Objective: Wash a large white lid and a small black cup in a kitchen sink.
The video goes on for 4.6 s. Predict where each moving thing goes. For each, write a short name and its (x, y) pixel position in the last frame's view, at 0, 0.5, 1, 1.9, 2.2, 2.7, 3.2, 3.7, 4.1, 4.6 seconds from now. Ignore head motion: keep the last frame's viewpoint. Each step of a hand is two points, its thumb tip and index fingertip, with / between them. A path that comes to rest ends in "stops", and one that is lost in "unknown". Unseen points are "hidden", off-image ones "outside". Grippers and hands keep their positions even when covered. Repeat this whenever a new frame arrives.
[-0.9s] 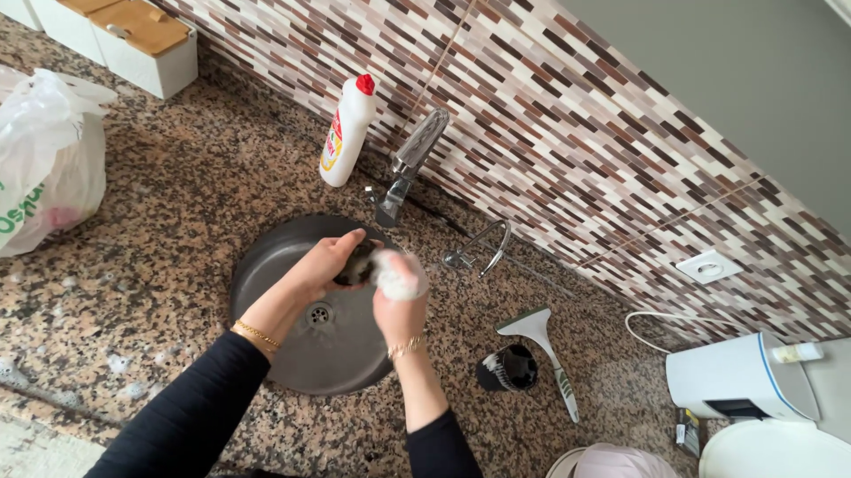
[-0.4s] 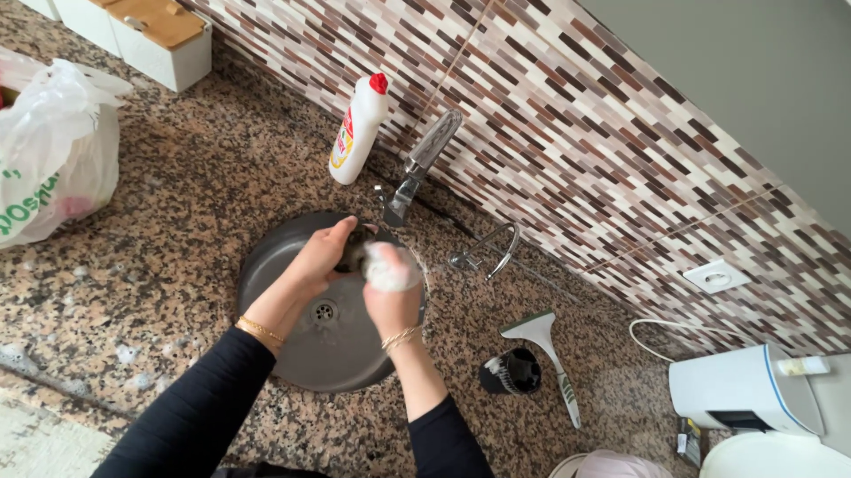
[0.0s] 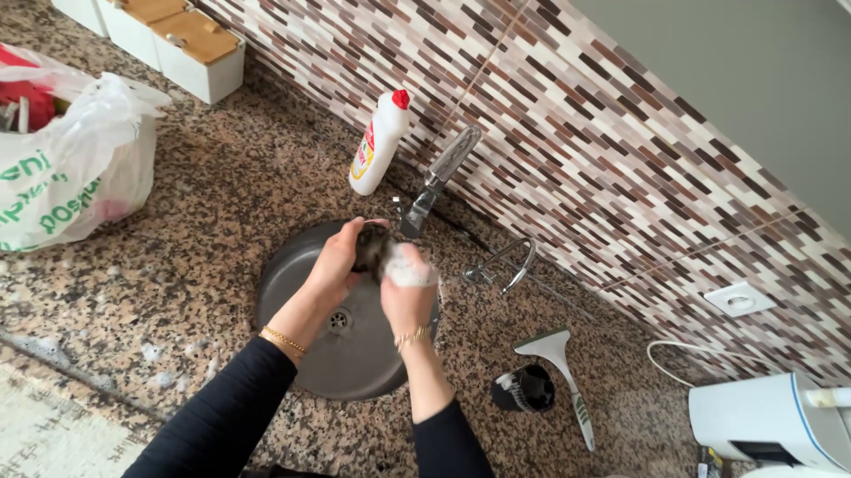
soapy purple sponge: (402, 264) (402, 258) (378, 278) (397, 267) (401, 265) (372, 262) (381, 273) (374, 261) (380, 270) (376, 258)
left hand: (361, 222)/(389, 225) (350, 220)/(377, 213) (340, 216)/(359, 214) (364, 236)/(366, 224) (356, 238)/(348, 235) (352, 210)/(387, 234) (384, 231)/(395, 252) (366, 226)/(386, 240) (377, 238)/(388, 244) (374, 216)/(390, 225)
right hand: (389, 265)/(391, 253) (389, 248)/(387, 244) (363, 268)/(361, 262) (388, 256)/(391, 254) (382, 263)/(398, 249) (363, 268)/(363, 250) (367, 269)/(369, 258) (358, 261)/(366, 243) (347, 279)/(351, 266) (352, 265)/(352, 252)

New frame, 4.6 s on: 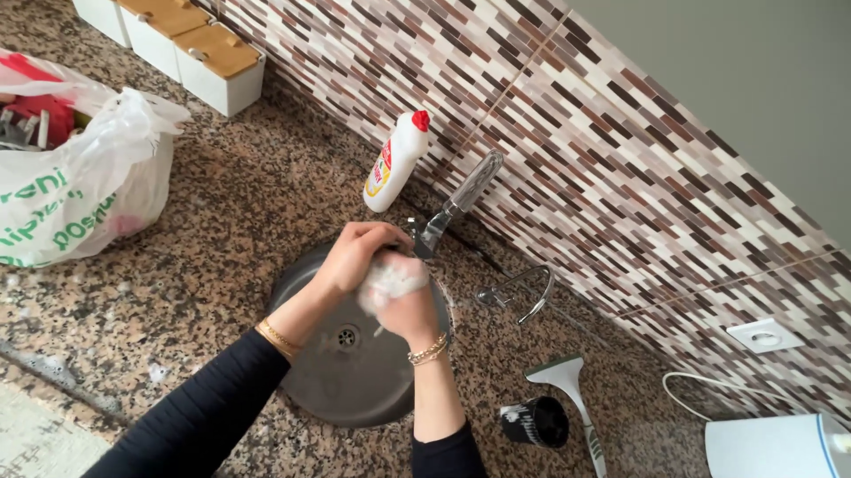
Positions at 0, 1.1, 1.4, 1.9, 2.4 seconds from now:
small black cup: (391, 252) (378, 270) (386, 280) (381, 285) (385, 293)
soapy purple sponge: (391, 275) (481, 303) (496, 344) stops
left hand: (390, 232)/(404, 242) (372, 233)/(399, 255) (359, 238)/(405, 256) (376, 255)/(398, 264) (388, 270)/(397, 277)
right hand: (365, 280)/(366, 267) (467, 303)/(474, 301) (442, 264)/(450, 252) (402, 224)/(393, 240) (401, 223)/(414, 210)

